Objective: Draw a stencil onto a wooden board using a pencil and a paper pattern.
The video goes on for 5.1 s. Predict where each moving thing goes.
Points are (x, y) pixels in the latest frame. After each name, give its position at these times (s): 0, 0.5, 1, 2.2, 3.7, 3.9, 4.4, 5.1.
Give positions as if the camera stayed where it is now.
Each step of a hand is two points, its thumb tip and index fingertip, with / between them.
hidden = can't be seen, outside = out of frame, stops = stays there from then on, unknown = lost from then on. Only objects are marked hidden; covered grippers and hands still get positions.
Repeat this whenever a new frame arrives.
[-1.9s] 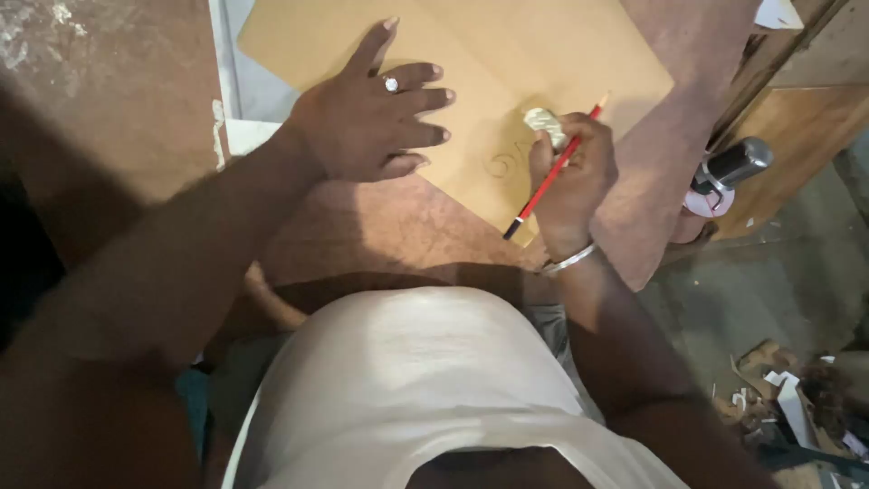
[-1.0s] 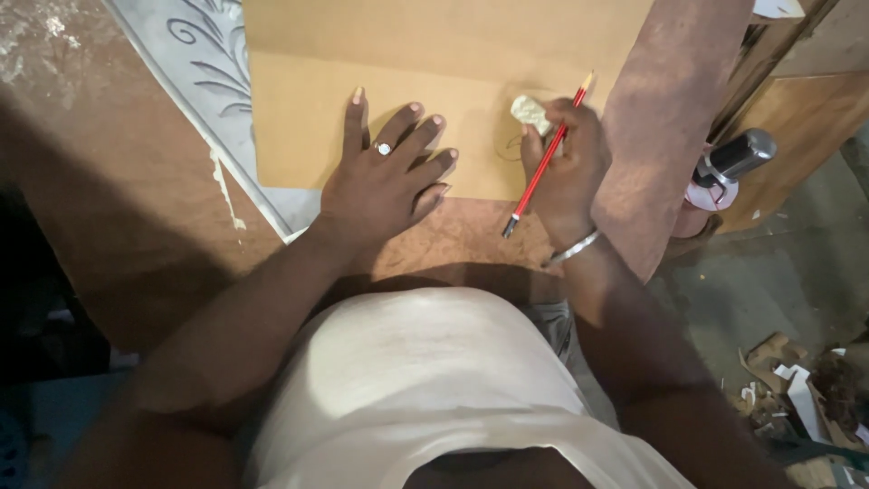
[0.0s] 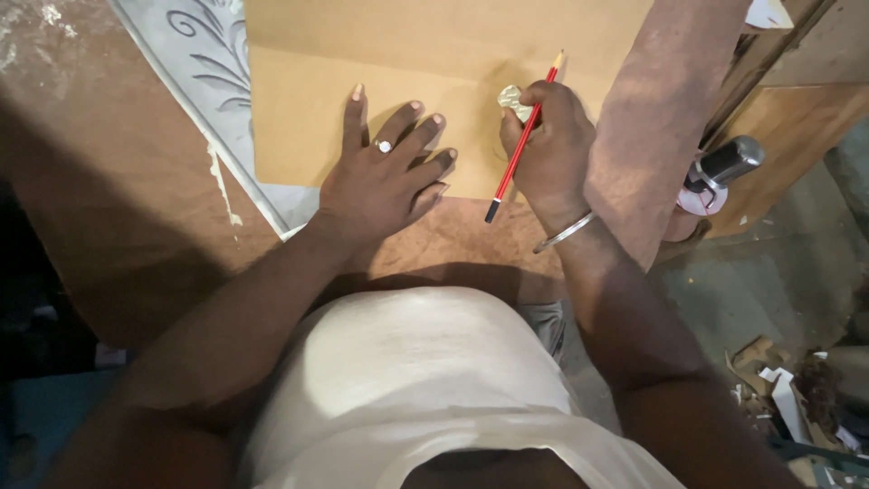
red pencil: (524, 137) (513, 158) (510, 186) (546, 195) (582, 151) (581, 152) (582, 152) (572, 152)
small white eraser: (515, 102) (497, 123) (490, 158) (440, 177) stops
left hand: (441, 193)/(447, 154) (439, 192)/(447, 154) (441, 193)/(445, 154) (423, 190)/(429, 154) (423, 185)/(431, 150) stops
right hand: (509, 111)/(529, 96) (495, 137)/(509, 121) (493, 177)/(496, 159) (513, 174)/(500, 158) (529, 161)/(528, 164) (527, 161)/(527, 162) (526, 161)/(528, 160) (519, 156)/(522, 152)

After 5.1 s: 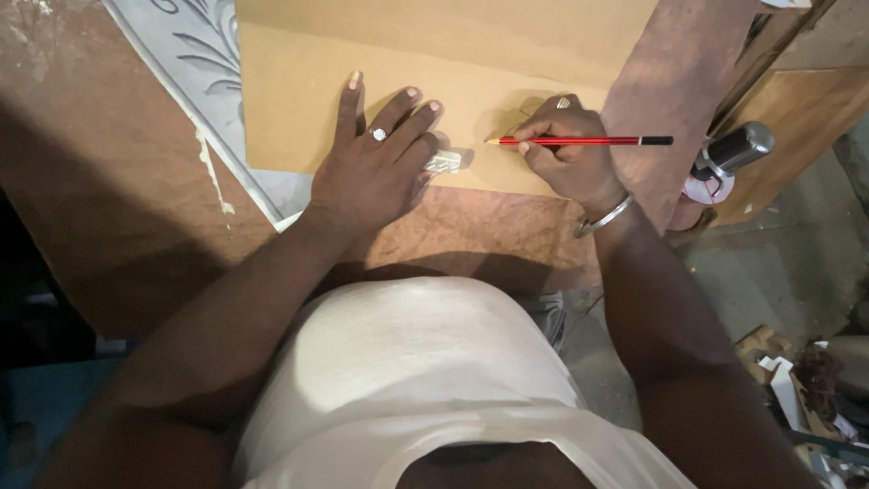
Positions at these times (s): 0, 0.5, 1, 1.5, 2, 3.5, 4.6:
right hand: (522, 144)/(526, 139) (520, 140)/(522, 136) (517, 138)/(524, 134) (517, 134)/(526, 132) (521, 128)/(527, 124) (526, 121)/(529, 116) (519, 137)/(523, 133)

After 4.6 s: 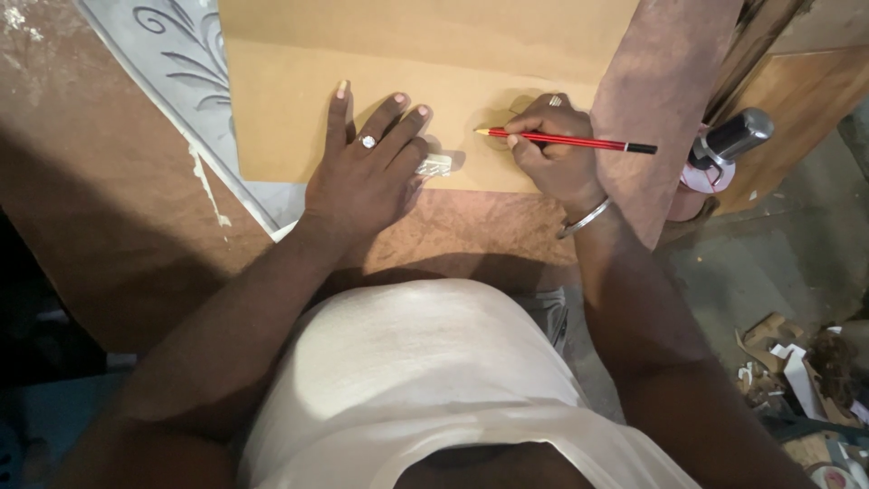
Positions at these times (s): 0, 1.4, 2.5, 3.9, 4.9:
red pencil: (566, 140) (562, 141) (571, 143) (567, 143) (526, 136)
small white eraser: (434, 166) (433, 165) (431, 166) (432, 167) (515, 100)
left hand: (418, 176)/(417, 144) (416, 176)/(417, 144) (415, 180)/(413, 148) (416, 181)/(413, 148) (429, 187)/(426, 124)
right hand: (510, 135)/(515, 131) (521, 115)/(523, 109) (542, 111)/(543, 104) (524, 119)/(527, 113) (514, 115)/(526, 93)

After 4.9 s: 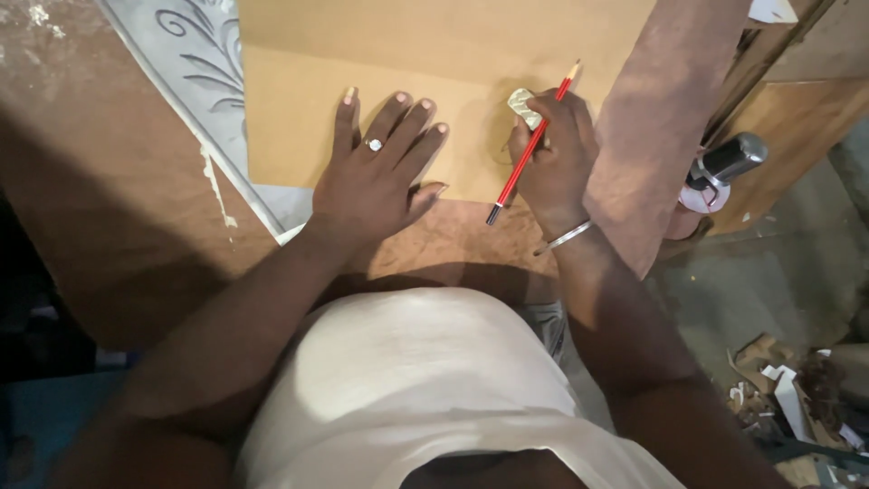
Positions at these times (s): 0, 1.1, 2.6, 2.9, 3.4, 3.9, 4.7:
large brown paper sheet: (434, 75) (434, 75) (434, 75) (434, 75) (451, 75) (468, 65) (516, 62)
red pencil: (534, 143) (513, 159) (493, 221) (528, 160) (551, 186) (540, 177) (544, 171)
small white eraser: (524, 107) (500, 119) (446, 176) (442, 167) (431, 153) (420, 174) (394, 218)
printed floral pattern sheet: (205, 75) (205, 75) (205, 75) (205, 75) (205, 75) (205, 75) (314, 85)
left hand: (436, 189)/(436, 128) (439, 191)/(438, 126) (420, 193)/(441, 151) (419, 189)/(430, 150) (413, 172)/(417, 136) (410, 180)/(418, 165) (384, 224)/(394, 205)
right hand: (522, 122)/(535, 101) (500, 141)/(505, 124) (455, 208)/(475, 186) (514, 147)/(553, 96) (528, 183)/(548, 147) (504, 200)/(536, 135) (504, 178)/(554, 129)

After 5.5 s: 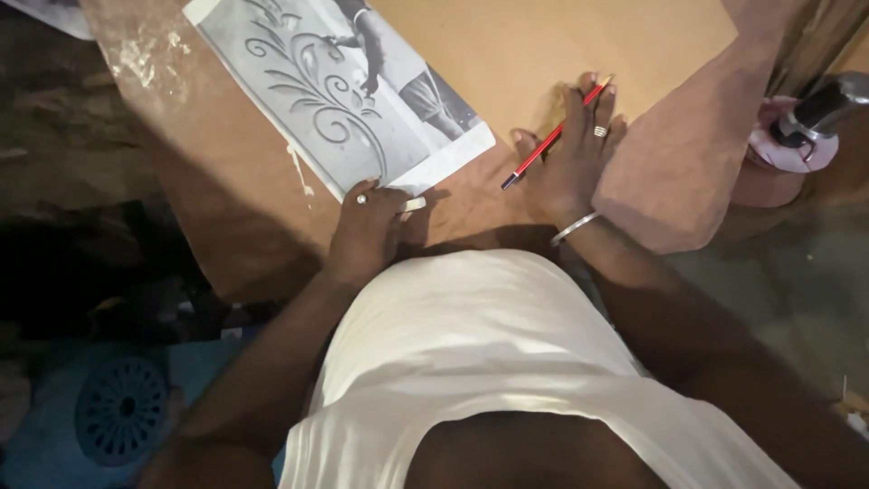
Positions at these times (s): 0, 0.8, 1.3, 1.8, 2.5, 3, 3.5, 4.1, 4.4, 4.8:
large brown paper sheet: (557, 48) (553, 60) (526, 40) (529, 42) (522, 44) (520, 48) (530, 51) (535, 56) outside outside
red pencil: (557, 133) (548, 151) (543, 162) (543, 166) (543, 172) (542, 175) (548, 198) (548, 213) (528, 169) (507, 143)
small white eraser: (413, 204) (407, 168) (401, 161) (431, 227) (400, 251) stops
printed floral pattern sheet: (339, 88) (351, 95) (337, 82) (330, 88) (321, 89) (303, 79) (303, 38) outside outside (340, 20)
left hand: (400, 215)/(411, 199) (408, 183)/(413, 165) (420, 177)/(416, 166) (437, 235)/(450, 214) (442, 227)/(455, 194) (434, 206)/(443, 152) (430, 181)/(434, 130) (424, 151)/(419, 93) (423, 161)/(427, 110) (435, 193)/(445, 146)
right hand: (515, 139)/(571, 89) (509, 150)/(558, 104) (504, 171)/(545, 128) (504, 167)/(546, 128) (504, 172)/(545, 135) (502, 175)/(541, 138) (510, 208)/(549, 170) (551, 220)/(539, 189) (513, 192)/(524, 141) (486, 163)/(501, 114)

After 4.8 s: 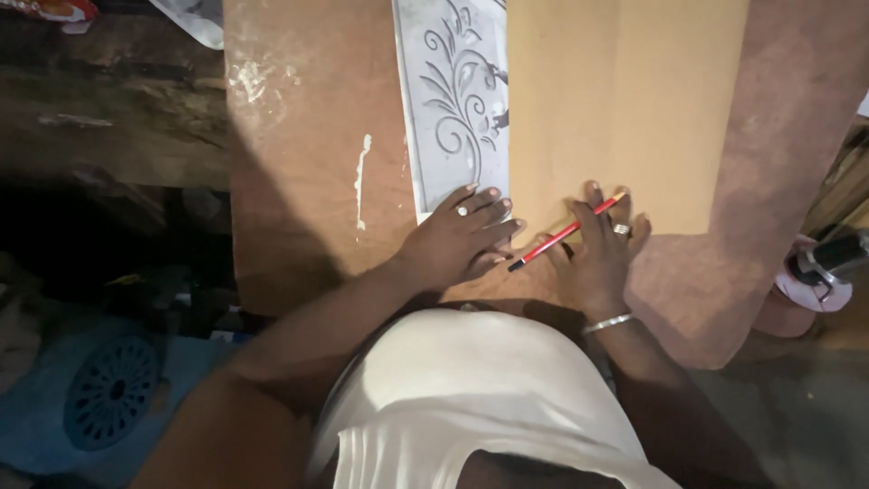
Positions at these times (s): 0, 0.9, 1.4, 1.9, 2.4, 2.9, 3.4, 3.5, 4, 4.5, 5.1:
large brown paper sheet: (619, 109) (578, 111) (586, 116) (623, 120) (624, 106) (609, 123) (608, 127) (604, 132) (602, 140) (610, 124) (601, 118)
red pencil: (568, 231) (541, 229) (598, 230) (607, 246) (618, 219) (616, 214) (616, 215) (616, 214) (615, 213) (691, 211) (691, 201)
printed floral pattern sheet: (458, 102) (440, 85) (445, 86) (457, 97) (466, 108) (453, 118) stops
left hand: (498, 261)/(519, 222) (513, 207)/(506, 145) (506, 205)/(504, 150) (514, 230)/(523, 181) (509, 244)/(521, 199) (530, 240)/(529, 207) (563, 185)/(577, 145) (568, 188)/(579, 141) (575, 189)/(585, 134) (568, 181)/(581, 135) (569, 180)/(577, 134)
right hand: (544, 244)/(568, 205) (524, 236)/(543, 201) (581, 230)/(605, 204) (589, 243)/(617, 219) (601, 219)/(630, 194) (603, 215)/(628, 188) (602, 215)/(628, 188) (600, 215)/(626, 188) (601, 213)/(627, 187) (665, 178)/(676, 153) (655, 175)/(665, 169)

